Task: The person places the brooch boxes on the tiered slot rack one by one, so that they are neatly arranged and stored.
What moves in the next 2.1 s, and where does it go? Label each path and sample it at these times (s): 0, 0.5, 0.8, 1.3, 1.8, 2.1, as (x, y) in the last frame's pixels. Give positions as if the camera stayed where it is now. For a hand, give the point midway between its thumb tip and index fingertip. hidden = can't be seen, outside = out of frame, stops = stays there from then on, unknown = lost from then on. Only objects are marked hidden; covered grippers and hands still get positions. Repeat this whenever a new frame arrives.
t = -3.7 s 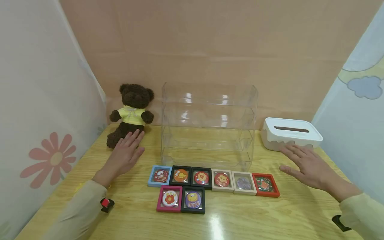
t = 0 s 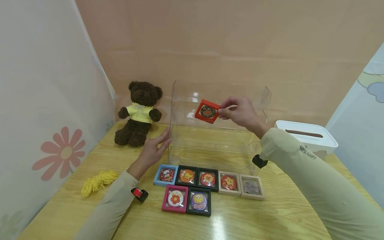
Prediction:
red brooch box with green badge: (208, 111) (205, 115) (201, 114) (192, 113) (187, 112) (185, 112)
right hand: (223, 111) (219, 111) (214, 110) (205, 111) (200, 110) (198, 109)

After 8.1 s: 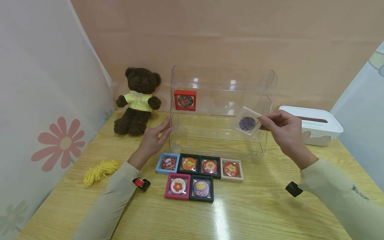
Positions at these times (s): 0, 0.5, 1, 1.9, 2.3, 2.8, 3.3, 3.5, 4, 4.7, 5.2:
beige brooch box with purple badge: (247, 123) (238, 113) (230, 103) (221, 97) (215, 100) (212, 102) (209, 103) stops
right hand: (267, 119) (258, 110) (249, 101) (238, 94) (230, 96) (226, 96) (223, 97) (221, 97) (219, 96) (226, 96) (230, 112)

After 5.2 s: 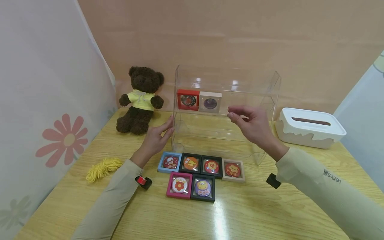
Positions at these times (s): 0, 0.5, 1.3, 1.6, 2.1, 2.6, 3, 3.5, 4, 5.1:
beige brooch box with red and yellow star badge: (233, 170) (233, 170) (233, 170) (233, 170) (234, 170) (235, 171) (235, 172) (235, 173) (238, 171) (248, 147)
right hand: (233, 112) (241, 136) (249, 165) (247, 170) (245, 173) (246, 172) (246, 172) (246, 174) (251, 171) (267, 146)

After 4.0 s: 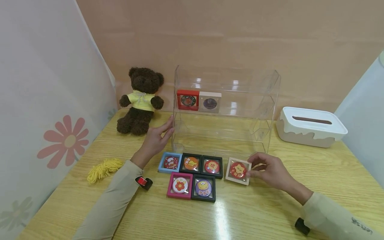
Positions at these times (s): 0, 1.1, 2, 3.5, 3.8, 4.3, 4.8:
beige brooch box with red and yellow star badge: (238, 171) (248, 147) (245, 116) (240, 99) (237, 98) (237, 98) (235, 100)
right hand: (252, 171) (267, 146) (264, 114) (257, 94) (253, 94) (252, 93) (250, 95)

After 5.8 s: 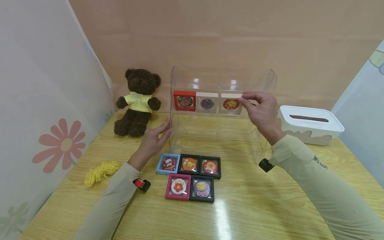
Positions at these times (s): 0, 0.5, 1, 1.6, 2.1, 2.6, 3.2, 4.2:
right hand: (244, 97) (244, 97) (242, 97) (248, 98) (239, 123) (227, 157) (223, 167) (225, 169)

